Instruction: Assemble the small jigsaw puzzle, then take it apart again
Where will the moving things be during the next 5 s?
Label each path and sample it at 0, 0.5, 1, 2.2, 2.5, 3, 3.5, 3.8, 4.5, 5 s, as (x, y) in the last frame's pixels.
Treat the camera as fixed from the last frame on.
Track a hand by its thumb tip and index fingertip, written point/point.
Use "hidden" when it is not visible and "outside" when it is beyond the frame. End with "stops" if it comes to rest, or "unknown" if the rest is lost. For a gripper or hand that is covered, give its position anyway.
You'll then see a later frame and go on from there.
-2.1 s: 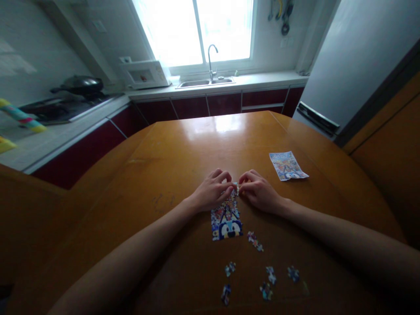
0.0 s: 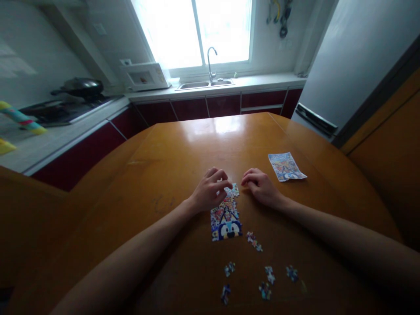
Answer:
right hand: (249, 182)/(243, 187) (248, 182)/(244, 188) (249, 182)/(243, 188) (248, 182)/(243, 188) (247, 183)/(243, 188) (248, 182)/(243, 187) (250, 182)/(243, 184) (250, 181)/(242, 183) (242, 216)/(237, 221) (231, 280)/(223, 282)

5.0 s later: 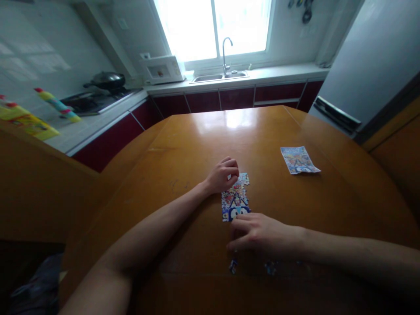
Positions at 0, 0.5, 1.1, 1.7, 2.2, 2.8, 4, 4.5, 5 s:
blue and white speckled puzzle piece: hidden hidden (254, 187) (246, 183) stops
blue puzzle piece: (297, 255) (297, 255) (297, 255) (297, 255) (297, 255) (297, 255) (297, 255) (292, 254) (254, 180)
left hand: (237, 174)/(236, 181) (236, 174)/(235, 180) (236, 174)/(236, 180) (239, 184)/(242, 188) (239, 186)/(245, 189) (238, 184)/(246, 188) (240, 175)/(250, 172) (240, 174)/(250, 172) (245, 182)/(248, 175)
right hand: (238, 252)/(231, 254) (242, 235)/(239, 240) (256, 189)/(254, 189) (251, 186)/(247, 186) (251, 186)/(247, 185) (257, 184)/(249, 189) (299, 244)/(301, 250) (300, 252)/(302, 259) (254, 181)/(254, 174)

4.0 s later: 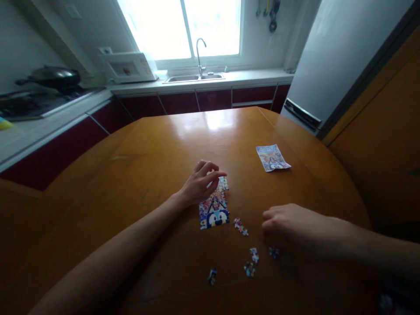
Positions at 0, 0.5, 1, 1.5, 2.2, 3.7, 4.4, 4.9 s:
blue puzzle piece: (274, 252) (270, 253) (231, 183) (230, 189) (227, 187) (226, 193) stops
left hand: (217, 179)/(227, 175) (217, 178)/(226, 175) (223, 185)/(224, 179) (227, 193)/(228, 188) (223, 190)/(224, 184) (221, 191)/(221, 195) stops
right hand: (275, 243)/(277, 248) (276, 250)/(278, 257) (231, 184)/(231, 177) (231, 185)/(230, 178) (233, 190)/(230, 192) (242, 179)/(233, 185) (234, 191)/(230, 196) (234, 192)/(230, 198)

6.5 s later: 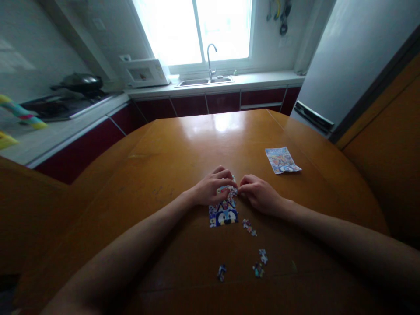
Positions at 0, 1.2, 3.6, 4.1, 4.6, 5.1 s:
white and lavender puzzle piece: (263, 255) (263, 255) hidden (260, 222) hidden hidden
left hand: (229, 191)/(238, 191) (224, 190)/(234, 195) (222, 182)/(230, 186) stops

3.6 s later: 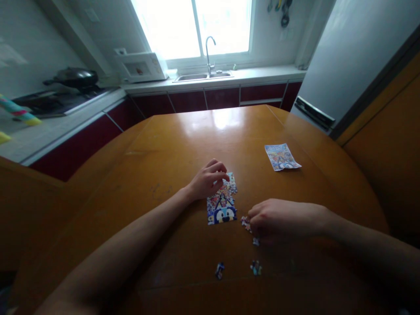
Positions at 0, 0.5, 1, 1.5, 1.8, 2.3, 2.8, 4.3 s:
multicolored puzzle piece: (251, 229) (251, 229) (251, 229) (251, 228) (251, 227) (241, 188) (237, 187) (234, 193)
left hand: (221, 179)/(229, 183) (221, 179)/(228, 183) (222, 179)/(229, 183) (222, 178)/(229, 183) (222, 178)/(229, 183) (236, 195)/(237, 186) (234, 189)/(235, 186) (228, 192)/(228, 199)

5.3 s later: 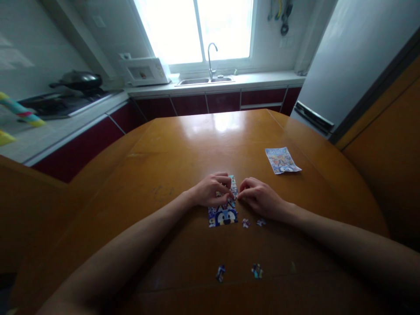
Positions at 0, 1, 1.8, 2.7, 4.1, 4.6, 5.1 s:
left hand: (230, 197)/(234, 202) (230, 199)/(235, 203) (230, 197)/(235, 202) (230, 188)/(227, 194) stops
right hand: (243, 197)/(238, 202) (245, 196)/(238, 202) (251, 196)/(244, 199) (253, 211)/(253, 216) (261, 211)/(263, 218) (250, 220)/(242, 226) (250, 222)/(242, 228)

